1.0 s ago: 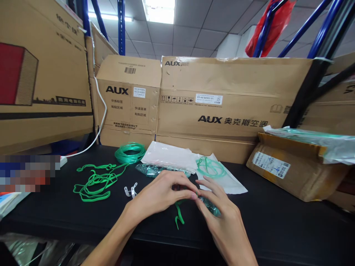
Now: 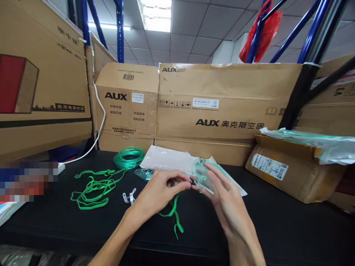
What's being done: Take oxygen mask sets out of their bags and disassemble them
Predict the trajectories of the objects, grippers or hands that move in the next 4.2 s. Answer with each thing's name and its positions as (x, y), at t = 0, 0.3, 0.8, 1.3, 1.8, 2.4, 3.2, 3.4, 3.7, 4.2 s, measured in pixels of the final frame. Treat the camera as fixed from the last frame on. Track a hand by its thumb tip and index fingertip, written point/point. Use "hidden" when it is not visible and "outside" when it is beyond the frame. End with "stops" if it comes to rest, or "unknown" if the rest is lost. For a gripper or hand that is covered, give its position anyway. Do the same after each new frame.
clear green oxygen mask: (203, 178) (204, 181) (201, 183) (199, 186) (198, 188) (196, 188) (192, 201) (191, 198) (190, 195) (190, 195)
green elastic strap: (175, 214) (176, 215) (179, 227) (189, 227) (188, 226) (188, 226) (186, 226) stops
left hand: (191, 183)/(193, 185) (190, 181)/(192, 182) (191, 182)/(193, 186) (193, 184)/(196, 188) (192, 182)/(193, 191) (189, 186)/(192, 187) (194, 188)/(197, 198) (193, 188)/(197, 193) (190, 180)/(193, 193) (192, 183)/(197, 189)
right hand: (208, 169)/(203, 161) (203, 179)/(203, 167) (200, 181)/(201, 170) (199, 183)/(200, 169) (195, 186)/(194, 176) (198, 185)/(194, 185) (198, 185)/(193, 187) (195, 185)/(192, 185) (196, 186)/(191, 186) (198, 186)/(193, 188)

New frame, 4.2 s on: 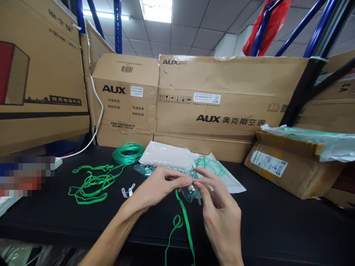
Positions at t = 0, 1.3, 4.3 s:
clear green oxygen mask: (191, 191) (190, 190) (197, 185)
green elastic strap: (184, 220) (186, 218) (184, 197)
left hand: (193, 179)/(198, 185) (193, 181)/(194, 186) (185, 179)/(188, 180)
right hand: (199, 182)/(194, 183) (206, 182)/(202, 191) (201, 189)/(199, 173)

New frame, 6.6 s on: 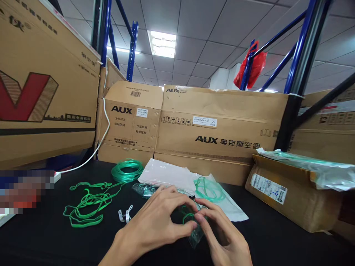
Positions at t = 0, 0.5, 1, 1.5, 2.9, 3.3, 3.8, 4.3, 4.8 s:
clear green oxygen mask: (195, 227) (193, 223) (187, 218) (196, 220) (204, 226) (204, 231) (204, 233) (203, 232) (202, 235)
green elastic strap: (187, 217) (191, 215) (199, 212) (179, 232) (188, 234) (184, 236) (179, 236) (180, 235) (179, 238)
left hand: (191, 222)/(197, 213) (190, 222)/(196, 211) (183, 218)/(191, 208) (189, 213)/(194, 207) (170, 224)/(178, 228) (163, 224)/(168, 228) (150, 211)/(152, 210) (131, 161)/(130, 158) (123, 161)/(121, 157)
right hand: (199, 216)/(195, 216) (205, 214)/(202, 216) (241, 214)/(241, 216) (213, 214)/(209, 213) (207, 228)/(200, 211) (199, 227)/(197, 214) (199, 229)/(197, 216) (199, 229)/(195, 217) (199, 231)/(194, 218)

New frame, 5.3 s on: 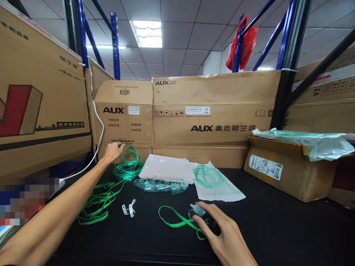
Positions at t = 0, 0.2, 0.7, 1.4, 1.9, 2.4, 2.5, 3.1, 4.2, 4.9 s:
clear green oxygen mask: (201, 216) (200, 217) (201, 217) (223, 213) (231, 203) (204, 194) (202, 200) (200, 204) (194, 210) (194, 214)
green elastic strap: (180, 222) (179, 222) (179, 223) (204, 217) (209, 211) (195, 210) (194, 215) (194, 220) (192, 230) (197, 235)
coil of green tubing: (128, 157) (129, 159) (129, 161) (169, 201) (167, 218) (162, 219) (158, 219) (154, 224) (156, 227) (158, 228)
left hand: (124, 149)/(122, 146) (123, 150)/(121, 148) (126, 151)/(123, 148) (159, 175)/(159, 175) (159, 246)/(164, 236) (173, 196)/(174, 192) (176, 194)/(179, 191) (178, 193)/(182, 191) (178, 197)/(182, 196) (180, 197)/(184, 196)
right hand: (196, 214)/(193, 203) (196, 214)/(193, 204) (196, 215)/(193, 204) (219, 211)/(217, 202) (220, 195)/(221, 186) (196, 190)/(197, 183) (193, 200)/(193, 192) (189, 203)/(191, 196) (183, 208)/(185, 201) (189, 203)/(194, 219)

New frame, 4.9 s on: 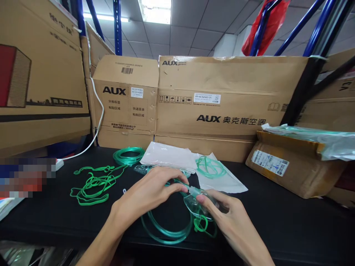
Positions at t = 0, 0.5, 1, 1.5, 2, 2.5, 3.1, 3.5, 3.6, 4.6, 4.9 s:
left hand: (186, 186)/(191, 185) (183, 182)/(189, 188) (182, 182)/(187, 188) (183, 183)/(188, 187) (183, 183)/(188, 187) (183, 182)/(189, 187) (184, 181)/(186, 186) (186, 182)/(189, 188) (186, 182)/(189, 188) (180, 180)/(188, 185) (182, 180)/(189, 184)
right hand: (196, 193)/(200, 208) (196, 191)/(198, 204) (197, 190)/(199, 201) (200, 189)/(199, 198) (198, 187)/(200, 201) (200, 187)/(203, 204) (197, 188)/(197, 196) (198, 189)/(201, 201) (199, 188)/(201, 202) (199, 187)/(205, 205) (198, 187)/(201, 202)

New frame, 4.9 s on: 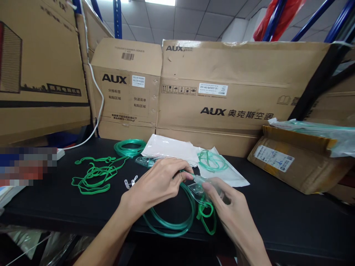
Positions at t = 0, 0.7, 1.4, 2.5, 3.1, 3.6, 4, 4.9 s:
green elastic strap: (206, 214) hidden hidden (203, 219) (208, 221) (208, 220) (207, 221) hidden
coil of green tubing: (169, 209) (169, 208) (170, 201) (170, 202) (171, 202) (170, 203) (168, 207) (169, 201)
left hand: (186, 173)/(193, 177) (188, 188)/(182, 200) (186, 187)/(182, 198) (185, 178)/(189, 179) (186, 175)/(193, 180) (185, 175)/(192, 181) (185, 175)/(189, 184) (185, 189)/(186, 192)
right hand: (202, 181)/(204, 196) (196, 195)/(196, 181) (194, 193)/(195, 184) (198, 184)/(203, 200) (201, 182)/(206, 200) (201, 184)/(205, 200) (199, 184)/(205, 200) (194, 193)/(192, 179)

